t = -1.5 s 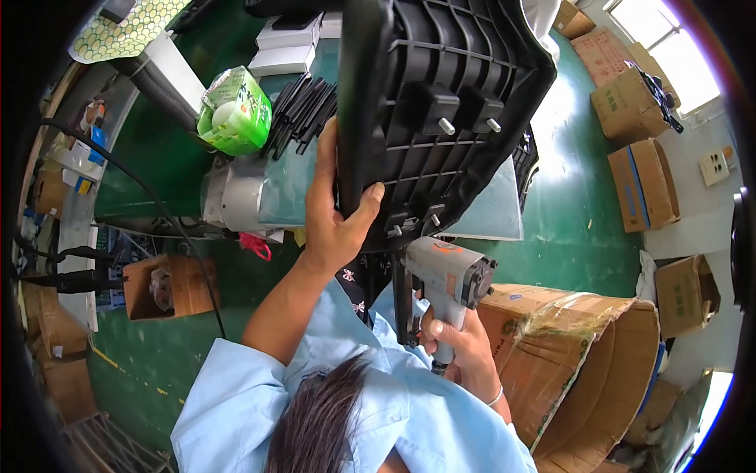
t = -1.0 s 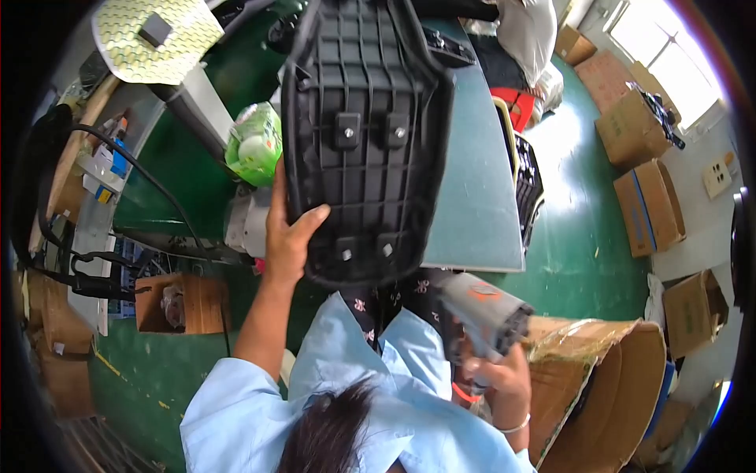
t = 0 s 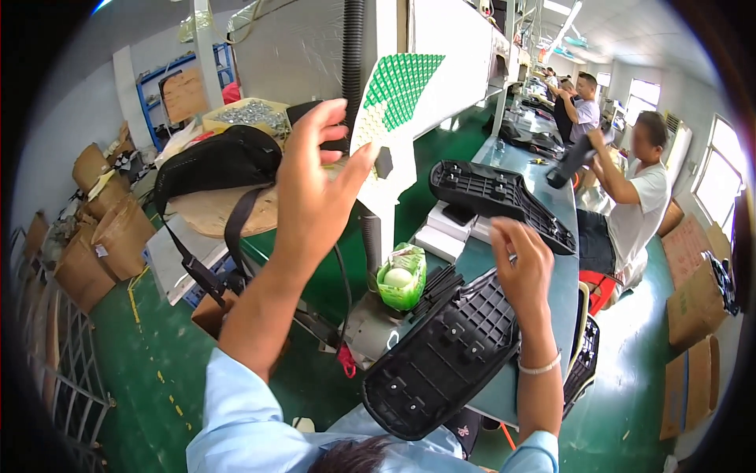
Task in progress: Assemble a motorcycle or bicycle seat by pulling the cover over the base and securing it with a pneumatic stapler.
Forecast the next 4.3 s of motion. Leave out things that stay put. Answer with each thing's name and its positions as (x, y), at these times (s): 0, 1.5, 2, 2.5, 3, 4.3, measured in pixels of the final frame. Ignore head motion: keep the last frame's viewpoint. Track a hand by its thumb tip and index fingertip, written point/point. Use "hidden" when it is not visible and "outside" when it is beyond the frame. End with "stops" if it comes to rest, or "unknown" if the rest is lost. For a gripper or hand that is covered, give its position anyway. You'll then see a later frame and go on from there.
black seat with ribbed plastic base: (446, 352) (446, 352) (446, 352) (446, 352) (441, 354) (296, 274)
small round green sticker: hidden (387, 128) (410, 219) (428, 301) (439, 360) hidden
left hand: (368, 150)/(344, 111) (378, 134)/(370, 134) (345, 128)/(342, 125) (371, 376)/(377, 379) (388, 396)/(389, 381) (235, 324)/(248, 313)
right hand: (496, 234)/(499, 228) (397, 134)/(398, 130) (447, 245)/(448, 241) (440, 377)/(442, 372) (511, 345)/(510, 337) (498, 252)/(490, 254)

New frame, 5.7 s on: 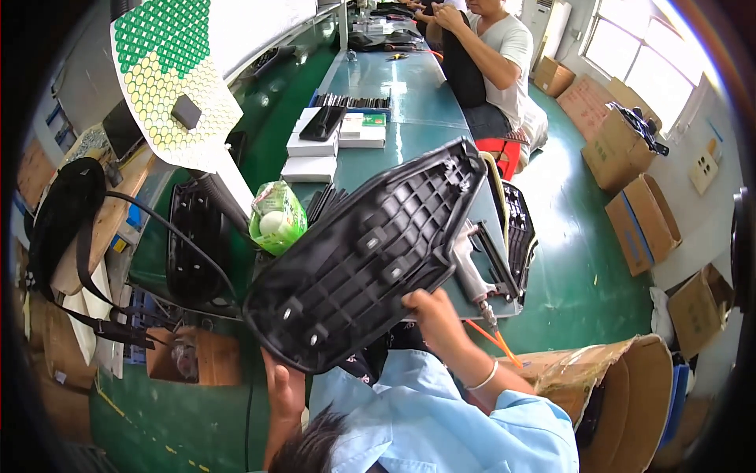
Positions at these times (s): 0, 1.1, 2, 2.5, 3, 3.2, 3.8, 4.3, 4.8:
black seat with ribbed plastic base: (366, 260) (325, 330) (326, 326) (330, 326) (330, 329) (331, 330) (330, 329) (335, 325) (348, 318)
gray pneumatic stapler: (481, 266) (505, 262) (486, 303) (466, 332) (483, 323) (469, 330) (443, 350) (448, 346) (487, 335)
left hand: (272, 368)/(275, 324) (199, 370)/(209, 360) (188, 365)/(194, 354) (198, 362)/(202, 351) (198, 364)/(204, 354) (199, 367)/(205, 356) (210, 360)/(214, 349) (221, 362)/(225, 351) (251, 374)/(247, 357)
right hand: (407, 296)/(399, 292) (499, 283)/(505, 254) (480, 332)/(480, 324) (458, 358)/(463, 350) (471, 351)/(473, 340) (461, 357)/(466, 350) (440, 377)/(447, 370) (454, 380)/(457, 374) (486, 365)/(484, 360)

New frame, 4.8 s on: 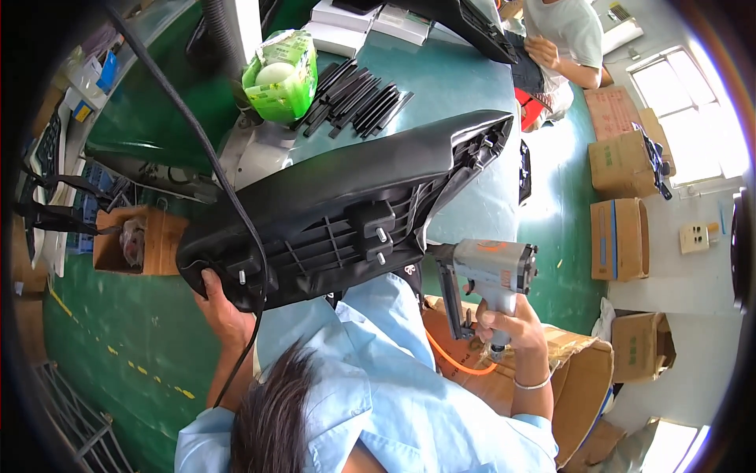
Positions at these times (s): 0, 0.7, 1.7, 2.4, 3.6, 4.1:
black seat with ribbed plastic base: (345, 215) (380, 210) (408, 205) (432, 191) (485, 140) (535, 150)
gray pneumatic stapler: (487, 280) (510, 272) (464, 296) (432, 307) (490, 312) (480, 285)
left hand: (202, 272)/(200, 247) (305, 294)/(273, 248) (301, 282)/(290, 209) (351, 246)/(329, 189) (531, 45)/(527, 44) (610, 57)/(604, 32)
right hand: (484, 314)/(478, 307) (501, 306)/(496, 298) (449, 332)/(452, 322) (425, 346)/(429, 342) (466, 339)/(469, 318) (460, 307)/(463, 303)

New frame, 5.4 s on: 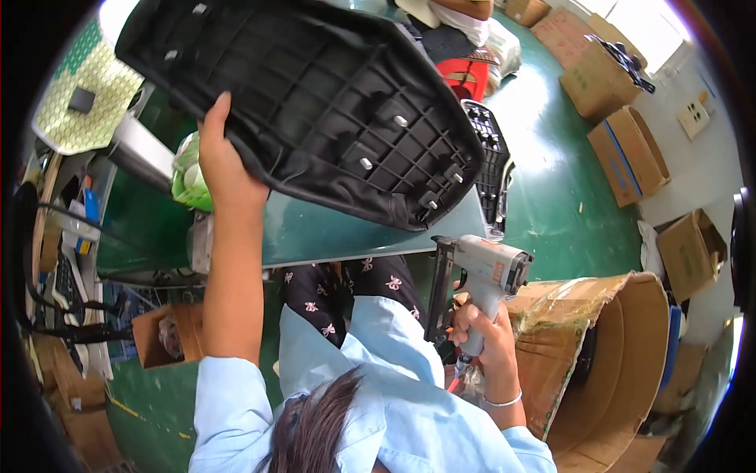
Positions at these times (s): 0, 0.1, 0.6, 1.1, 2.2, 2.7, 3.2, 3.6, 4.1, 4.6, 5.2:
black seat with ribbed plastic base: (307, 106) (314, 116) (308, 133) (302, 148) (345, 181) (391, 203) (392, 221) (395, 223) (390, 227) (381, 222) (394, 214)
gray pneumatic stapler: (480, 280) (487, 278) (468, 260) (453, 265) (461, 280) (487, 271) (496, 294) (478, 284) (443, 296) (423, 308) (406, 322)
left hand: (221, 92)/(231, 79) (228, 108)/(246, 94) (216, 134)/(238, 120) (207, 160)/(238, 135) (306, 212)/(313, 194) (263, 330)/(252, 321) (270, 295)/(251, 268) (287, 316)/(267, 287) (293, 312)/(271, 284) (296, 302)/(278, 277) (321, 296)/(301, 270)
right hand: (468, 311)/(459, 287) (476, 306)/(465, 284) (462, 290)/(446, 273) (446, 298)/(431, 278) (445, 321)/(442, 298) (471, 304)/(478, 298) (472, 319)/(480, 309) (455, 313)/(463, 314) (431, 329)/(437, 317) (411, 349)/(418, 330) (399, 362)/(409, 346)

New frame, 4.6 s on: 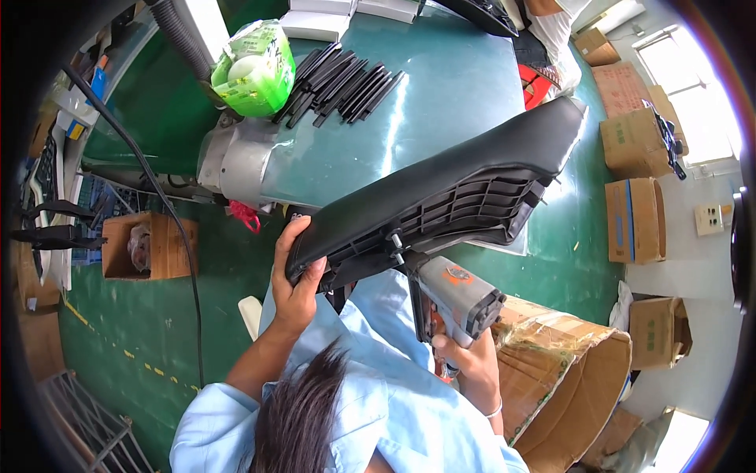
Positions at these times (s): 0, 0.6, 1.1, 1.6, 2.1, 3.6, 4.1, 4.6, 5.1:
black seat with ribbed plastic base: (439, 199) (454, 197) (427, 161) (459, 143) stops
gray pneumatic stapler: (455, 302) (434, 311) (509, 294) (575, 274) (544, 242) (545, 234) (549, 231) (589, 271) (682, 312)
black strip of staples: hidden hidden hidden hidden hidden (364, 104) (414, 61) (508, 237) hidden
left hand: (322, 258)/(307, 222) (355, 259)/(338, 222) (340, 210)/(315, 183) (490, 263)/(476, 210) (394, 67)/(386, 67) (350, 107)/(353, 98) (412, 67)/(413, 60) (509, 236)/(509, 213) (630, 249)/(617, 209)
right hand: (433, 341)/(440, 321) (419, 351)/(427, 336) (476, 337)/(478, 288) (521, 319)/(514, 247) (522, 259)/(525, 234) (518, 247)/(517, 229) (519, 252)/(518, 235) (550, 318)/(542, 245) (614, 334)/(633, 248)

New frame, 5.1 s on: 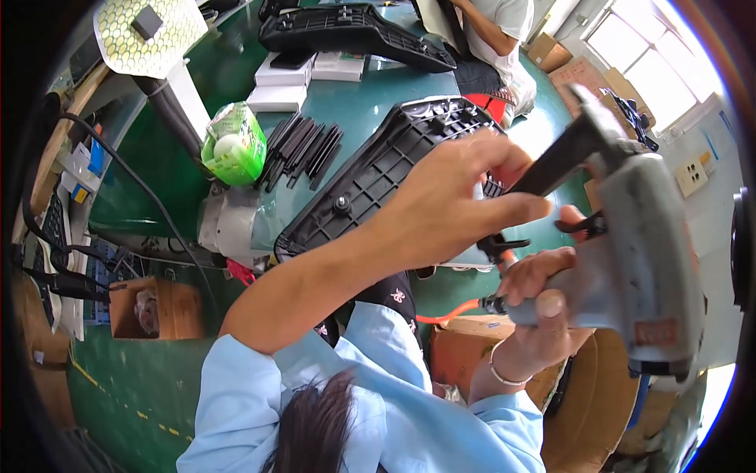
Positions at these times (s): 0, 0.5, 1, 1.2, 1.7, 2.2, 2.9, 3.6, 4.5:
black seat with ribbed plastic base: (384, 177) (385, 193) (387, 203) (409, 210) (405, 220) (397, 223) (397, 222) (413, 145) (417, 147)
gray pneumatic stapler: (620, 248) (530, 223) (496, 263) (491, 287) (446, 302) (414, 307) (383, 322) (452, 312) (425, 301)
left hand: (537, 214)/(522, 188) (391, 134)/(387, 122) (378, 188)/(389, 147) (398, 201)/(425, 152) (400, 204)/(430, 154) (402, 205)/(433, 155) (402, 204)/(435, 160) (376, 161)/(356, 101) (373, 171)/(352, 109)
right hand: (536, 289)/(553, 216) (476, 250)/(487, 219) (474, 289)/(477, 265) (470, 315)/(473, 304) (434, 334)/(440, 327) (398, 340)/(409, 338) (372, 360)/(384, 360) (429, 344)/(436, 339) (411, 334)/(408, 320)

